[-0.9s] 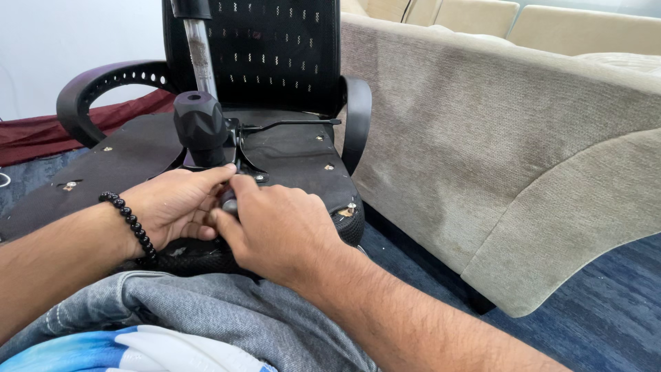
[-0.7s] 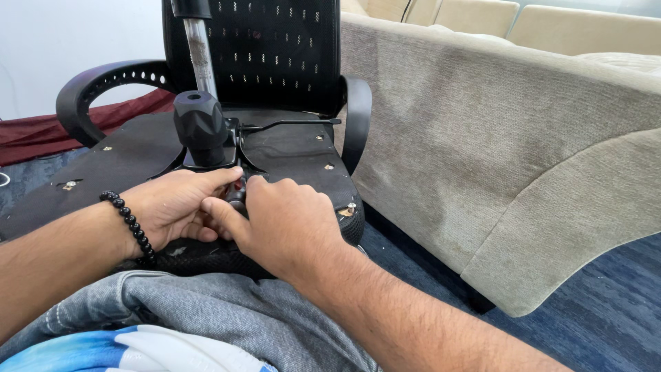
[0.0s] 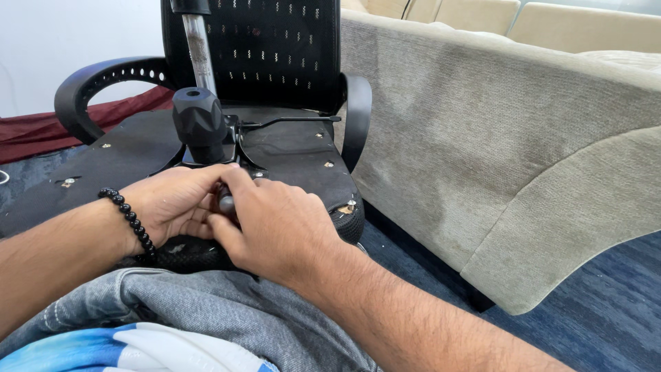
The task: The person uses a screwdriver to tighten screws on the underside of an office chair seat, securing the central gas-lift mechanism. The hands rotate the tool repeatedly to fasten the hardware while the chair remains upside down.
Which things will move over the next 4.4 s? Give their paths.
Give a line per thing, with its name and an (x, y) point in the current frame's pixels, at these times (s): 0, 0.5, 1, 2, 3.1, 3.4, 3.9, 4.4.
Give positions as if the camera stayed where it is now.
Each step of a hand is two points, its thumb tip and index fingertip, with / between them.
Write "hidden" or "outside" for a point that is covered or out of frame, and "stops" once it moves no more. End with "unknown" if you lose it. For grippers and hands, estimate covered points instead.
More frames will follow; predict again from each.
right hand: (205, 216)/(230, 183) (207, 209)/(238, 181) (206, 211)/(236, 188) (205, 213)/(235, 188) (203, 209)/(239, 196) (200, 215)/(242, 192) (199, 216)/(230, 176) (204, 219)/(231, 182)

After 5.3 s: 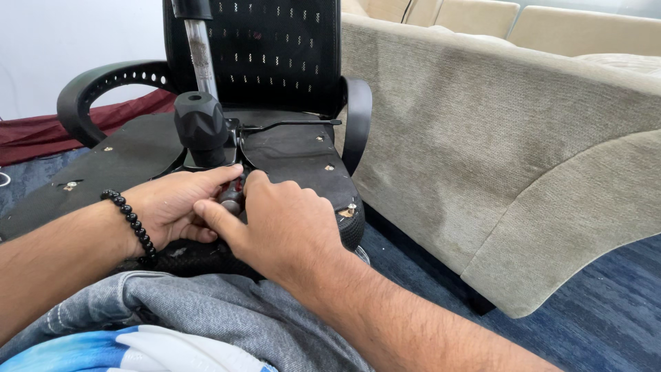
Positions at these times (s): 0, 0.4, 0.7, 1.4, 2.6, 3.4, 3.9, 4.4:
right hand: (210, 216)/(262, 216) (212, 218)/(262, 217) (206, 211)/(232, 186) (214, 219)/(255, 201) (208, 216)/(248, 204) (211, 219)/(241, 190) (219, 211)/(248, 201) (208, 209)/(244, 210)

